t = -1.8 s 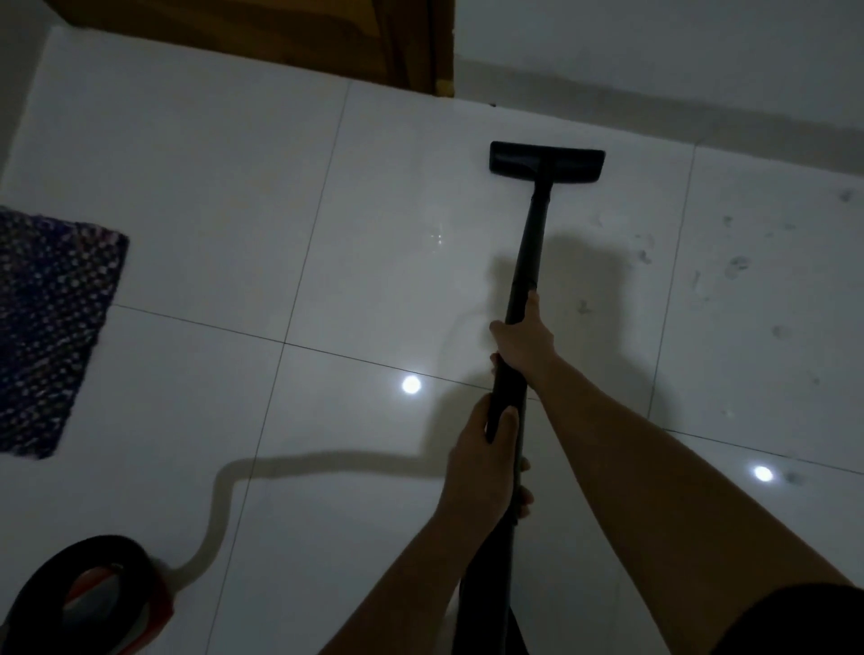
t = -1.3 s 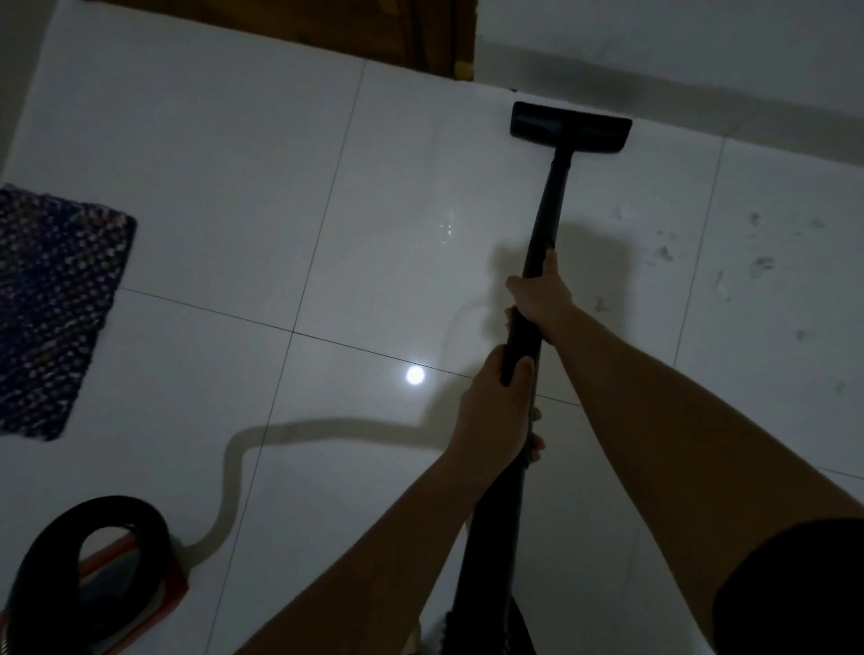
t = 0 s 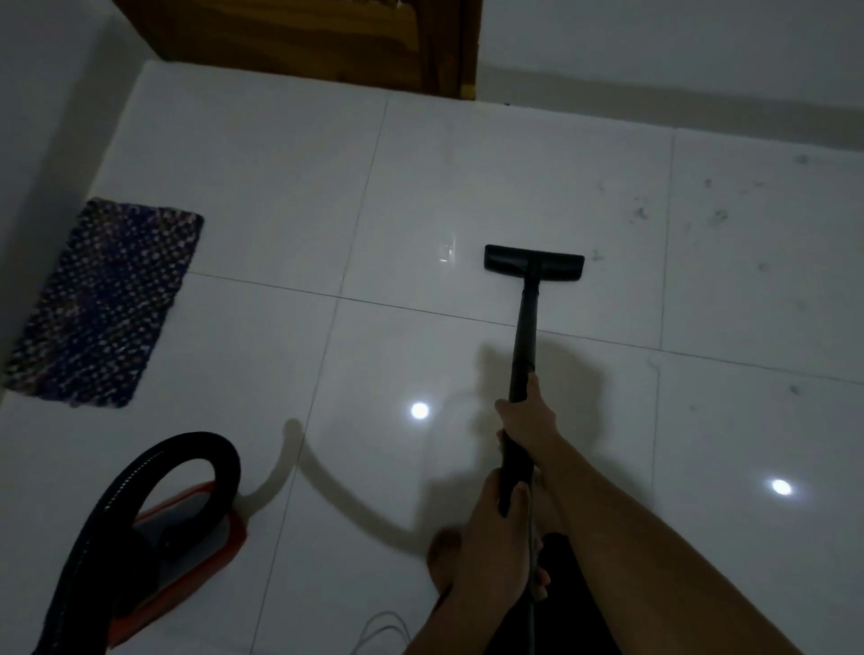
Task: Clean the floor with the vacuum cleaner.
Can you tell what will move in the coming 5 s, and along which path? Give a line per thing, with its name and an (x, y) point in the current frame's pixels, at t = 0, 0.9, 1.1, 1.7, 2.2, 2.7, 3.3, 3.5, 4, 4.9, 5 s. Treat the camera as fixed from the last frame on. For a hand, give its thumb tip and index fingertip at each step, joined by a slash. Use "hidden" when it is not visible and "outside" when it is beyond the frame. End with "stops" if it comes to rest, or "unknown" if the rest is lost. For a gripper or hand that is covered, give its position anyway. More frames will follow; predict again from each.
black vacuum hose with wand and floor nozzle: (520, 419) (676, 322) (690, 299) (744, 252) (789, 266) (789, 317) (760, 403) (768, 442) (822, 525) outside outside
left hand: (526, 476)/(533, 466) (713, 351)/(707, 345) (727, 322)/(718, 320) (786, 255)/(776, 260) (840, 272)/(830, 271) (848, 329)/(834, 326) (812, 445)/(800, 437) (824, 493)/(805, 484) outside outside outside
right hand: (500, 405)/(532, 367) (640, 313)/(665, 285) (656, 288)/(678, 261) (712, 235)/(731, 212) (752, 249)/(775, 228) (750, 298)/(772, 274) (720, 379)/(747, 349) (726, 413)/(755, 381) (771, 486)/(799, 449) (666, 614)/(706, 570) (670, 636)/(711, 593)

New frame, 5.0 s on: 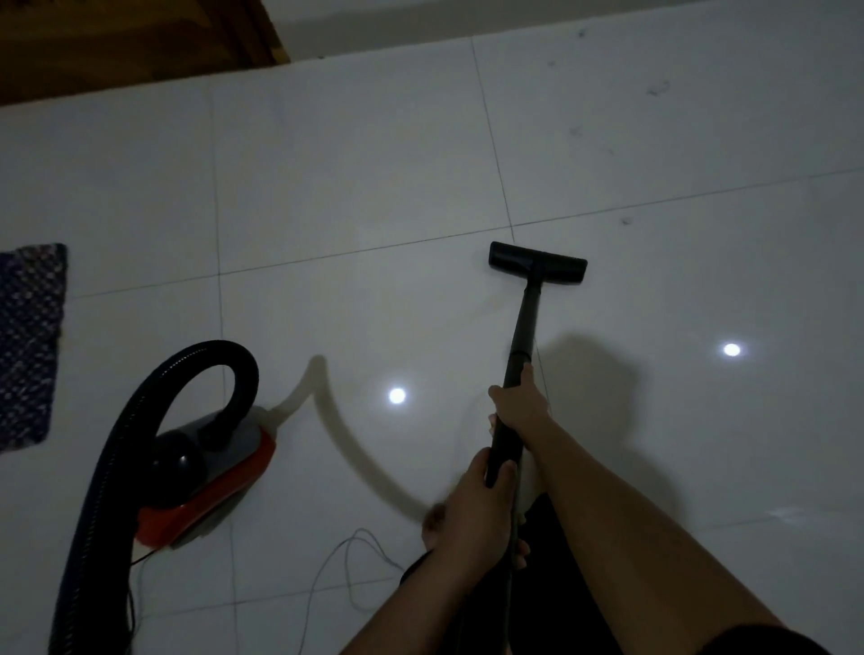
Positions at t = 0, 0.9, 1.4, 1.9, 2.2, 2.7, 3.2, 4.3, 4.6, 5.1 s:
black vacuum hose with wand and floor nozzle: (510, 412) (660, 332) (654, 253) (615, 150) (606, 119) (629, 57) (657, 22) (703, 55) (701, 54) (721, 62)
left hand: (515, 456)/(520, 445) (693, 352)/(684, 347) (677, 261)/(668, 262) (632, 142)/(626, 153) (626, 103)/(629, 107) (654, 34)/(669, 19) outside/(673, 6) (730, 25)/(720, 40) (728, 24)/(724, 39) (752, 31)/(743, 44)
right hand: (492, 395)/(527, 360) (626, 325)/(651, 296) (625, 248)/(646, 223) (591, 160)/(610, 141) (582, 130)/(601, 111) (601, 72)/(613, 55) (627, 25)/(638, 9) (676, 58)/(691, 43) (674, 59)/(689, 42) (692, 67)/(708, 50)

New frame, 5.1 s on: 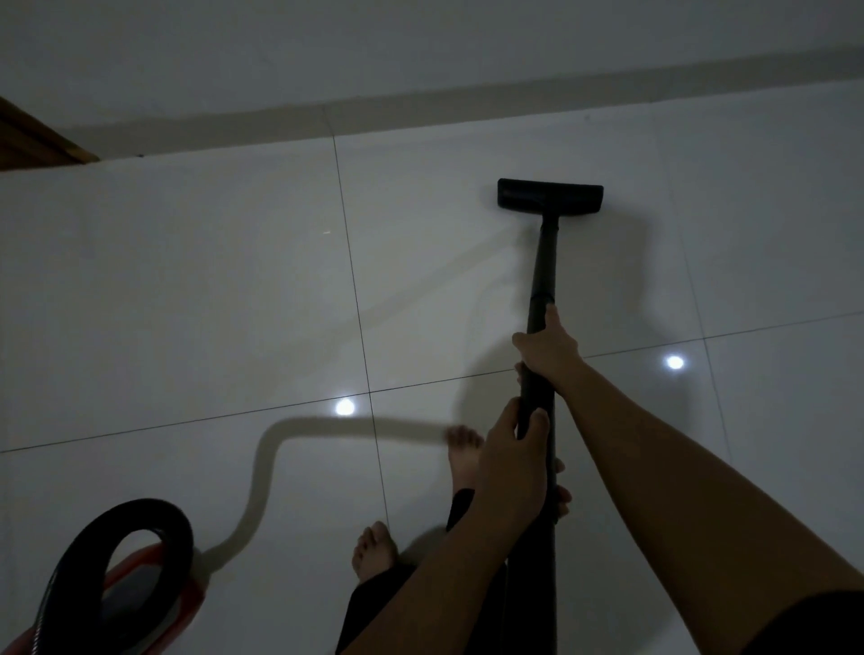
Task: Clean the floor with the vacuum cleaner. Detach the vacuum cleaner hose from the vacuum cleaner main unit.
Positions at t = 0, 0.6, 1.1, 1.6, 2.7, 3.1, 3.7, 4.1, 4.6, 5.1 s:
black vacuum hose with wand and floor nozzle: (539, 371) (437, 429) (336, 492) (280, 473) (140, 511) outside outside outside outside outside
left hand: (546, 407)/(547, 393) (426, 491)/(441, 486) (304, 569)/(307, 533) (242, 529)/(251, 474) (80, 560)/outside outside outside outside outside outside
right hand: (521, 338)/(551, 299) (431, 399)/(468, 356) (343, 443)/(395, 406) (309, 442)/(353, 403) (211, 483)/(192, 446) (41, 624)/(29, 582) outside outside outside outside

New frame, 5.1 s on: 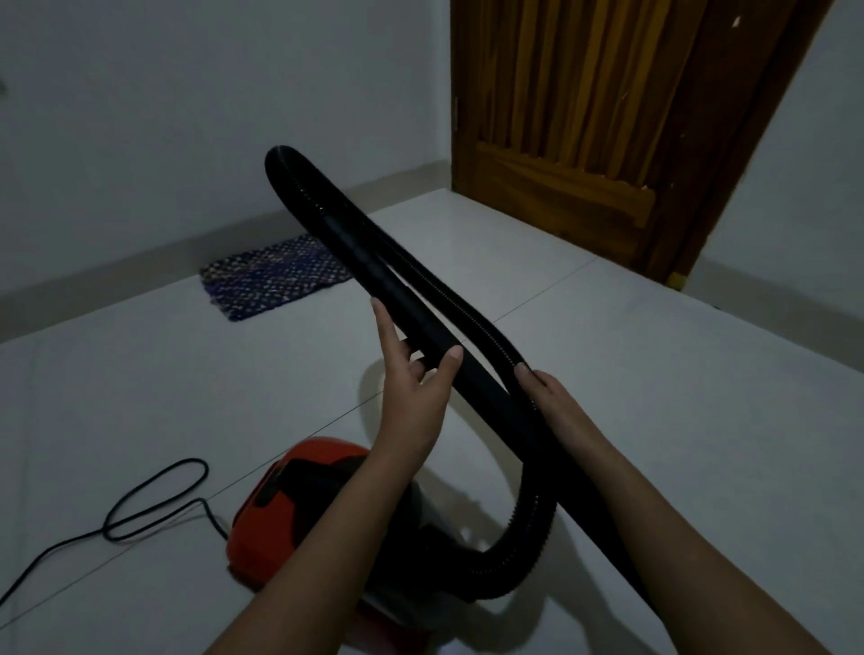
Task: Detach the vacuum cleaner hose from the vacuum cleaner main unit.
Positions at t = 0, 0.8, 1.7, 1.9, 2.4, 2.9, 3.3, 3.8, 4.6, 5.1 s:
black vacuum hose with wand and floor nozzle: (473, 381) (454, 344) (410, 329) (409, 331) (402, 335) (409, 332) (411, 334) (412, 335) (419, 337) (424, 335)
red and black vacuum cleaner main unit: (344, 533) (344, 533) (344, 533) (344, 533) (344, 533) (344, 533) (344, 533) (344, 533) (344, 533) (336, 515)
left hand: (460, 347)/(381, 290) (443, 317)/(374, 266) (248, 474)/(245, 469) (254, 475)/(247, 470) (254, 482)/(248, 476) (258, 476)/(250, 473) (259, 473)/(250, 472) (262, 474)/(254, 471) (249, 480)/(248, 477) (355, 446)/(358, 425)
right hand: (509, 363)/(513, 370) (442, 379)/(513, 283) (411, 368)/(455, 284) (409, 369)/(451, 285) (397, 366)/(437, 278) (409, 365)/(444, 278) (410, 366)/(444, 280) (411, 368)/(444, 282) (415, 370)/(452, 284) (421, 370)/(460, 284)

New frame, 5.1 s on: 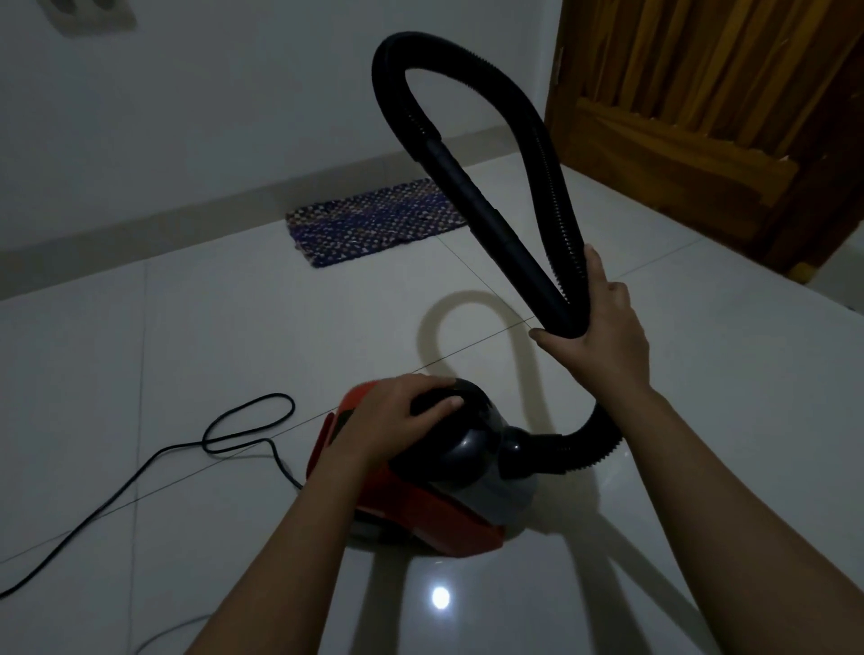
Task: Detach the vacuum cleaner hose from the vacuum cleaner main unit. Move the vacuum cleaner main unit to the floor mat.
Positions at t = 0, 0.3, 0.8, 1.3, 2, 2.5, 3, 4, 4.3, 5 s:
black vacuum hose with wand and floor nozzle: (540, 294) (544, 294) (478, 170) outside outside outside (363, 30) (341, 20) (365, 22) (371, 30)
red and black vacuum cleaner main unit: (425, 462) (423, 462) (370, 448) (40, 59) (269, 40) (303, 131) (322, 180) stops
left hand: (457, 398)/(458, 378) (458, 413)/(458, 375) (377, 388)/(384, 352) outside outside (299, 85)/(295, 84) (321, 137)/(315, 137) (320, 142)/(314, 137) (320, 140)/(317, 136) (320, 137)/(324, 133)
right hand: (531, 330)/(590, 242) (532, 327)/(589, 240) (467, 220)/(529, 112) outside outside outside (347, 47)/(368, 36) (340, 32)/(349, 11) (361, 37)/(372, 14) (366, 39)/(376, 21)

